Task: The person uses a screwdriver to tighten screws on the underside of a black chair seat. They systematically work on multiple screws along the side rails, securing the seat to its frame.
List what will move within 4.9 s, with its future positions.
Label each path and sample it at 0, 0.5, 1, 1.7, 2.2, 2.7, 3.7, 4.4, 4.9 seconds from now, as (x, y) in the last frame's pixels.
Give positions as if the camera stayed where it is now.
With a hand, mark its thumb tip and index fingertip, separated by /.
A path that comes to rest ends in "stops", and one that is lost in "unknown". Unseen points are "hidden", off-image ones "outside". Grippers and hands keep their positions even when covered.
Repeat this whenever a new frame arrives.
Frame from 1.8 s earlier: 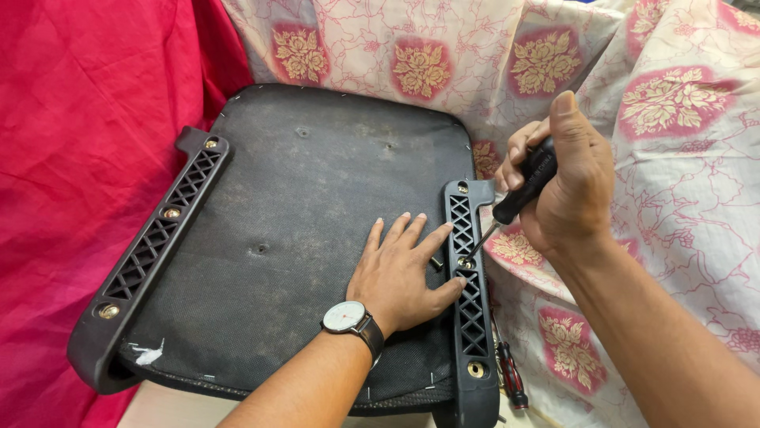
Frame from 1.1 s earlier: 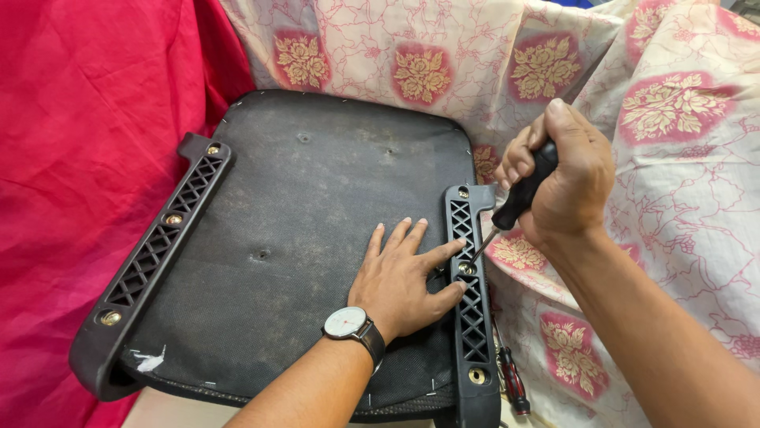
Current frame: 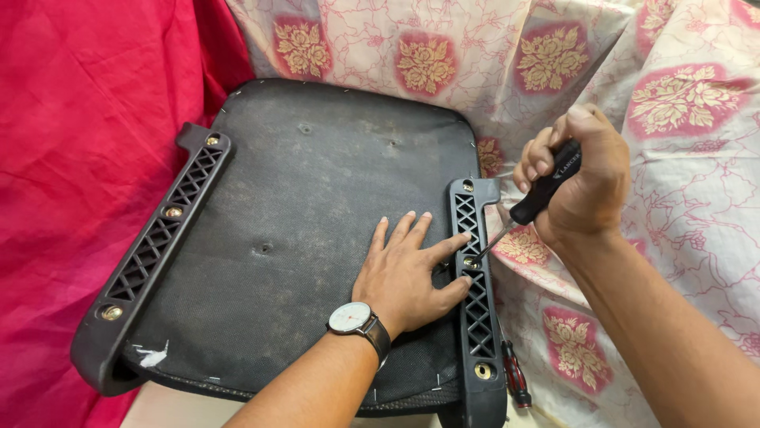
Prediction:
left hand: (466, 284)/(465, 234) (474, 279)/(467, 238) (474, 276)/(469, 236) stops
right hand: (580, 109)/(564, 137) (573, 119)/(571, 145) (597, 112)/(578, 149) (593, 99)/(558, 152) (577, 100)/(557, 142) (577, 98)/(553, 153) (598, 89)/(548, 144) (585, 94)/(542, 136) (592, 103)/(550, 140)

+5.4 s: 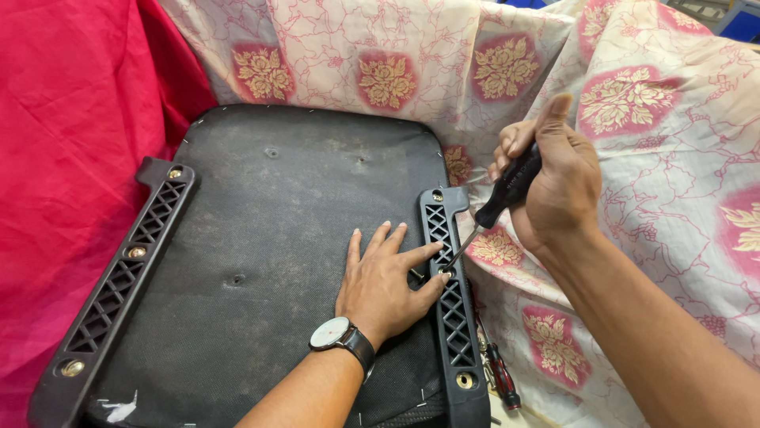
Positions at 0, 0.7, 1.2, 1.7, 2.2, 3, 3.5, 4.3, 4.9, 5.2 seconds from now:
black-handled screwdriver: (490, 212) (497, 221) (483, 220) (495, 218) (498, 218) (485, 209) (479, 209) (476, 206) (470, 201) (471, 203)
right hand: (568, 95)/(523, 146) (559, 121)/(540, 159) (483, 142)/(485, 171) (502, 153)/(525, 145) (501, 175)/(493, 174) (495, 166)/(499, 130) (505, 154)/(501, 121) (498, 151)/(488, 133) (504, 144)/(485, 118) (495, 149)/(489, 125)

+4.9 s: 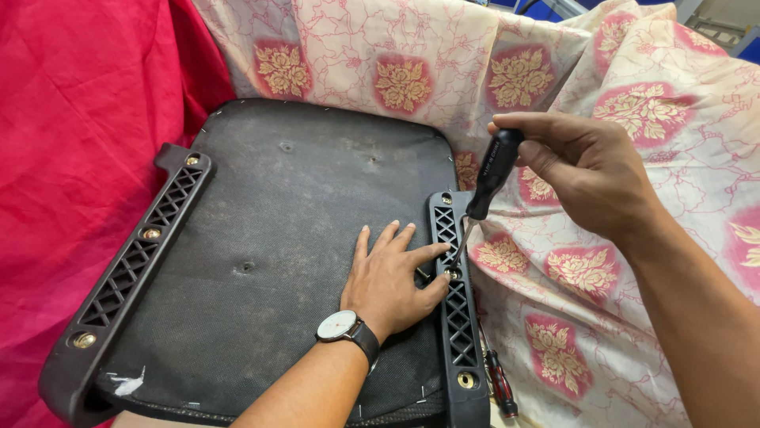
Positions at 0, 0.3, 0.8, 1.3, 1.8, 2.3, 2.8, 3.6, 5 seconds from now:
black-handled screwdriver: (481, 203) (482, 204) (469, 209) (472, 206) (484, 202) (486, 208) (505, 162) (407, 208) (407, 208)
left hand: (447, 279)/(445, 243) (447, 279)/(446, 242) (446, 281)/(445, 242) (446, 280)/(445, 242) (446, 280)/(445, 243) (448, 279)/(446, 243) (451, 281)/(448, 252) (452, 279)/(461, 277) (466, 272)/(457, 263)
right hand: (518, 149)/(501, 123) (509, 153)/(504, 130) (504, 154)/(487, 126) (512, 144)/(487, 128) (518, 143)/(505, 130) (532, 147)/(524, 131) (589, 111)/(586, 107) (448, 233)/(464, 217) (436, 228)/(439, 204)

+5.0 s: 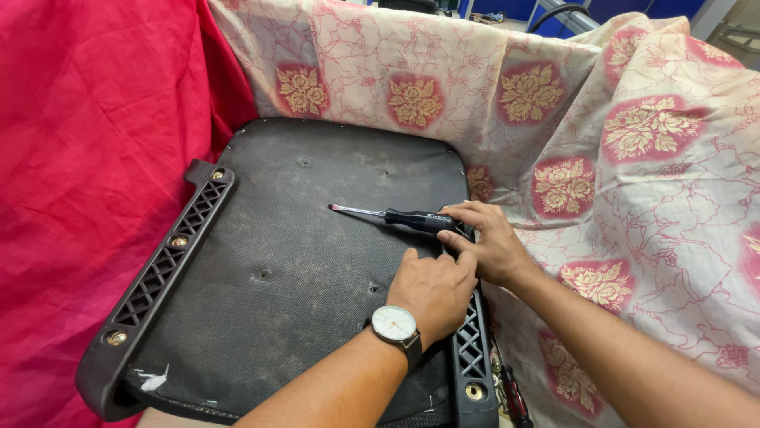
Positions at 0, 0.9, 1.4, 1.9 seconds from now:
left hand: (471, 280)/(462, 270) (473, 288)/(461, 285) stops

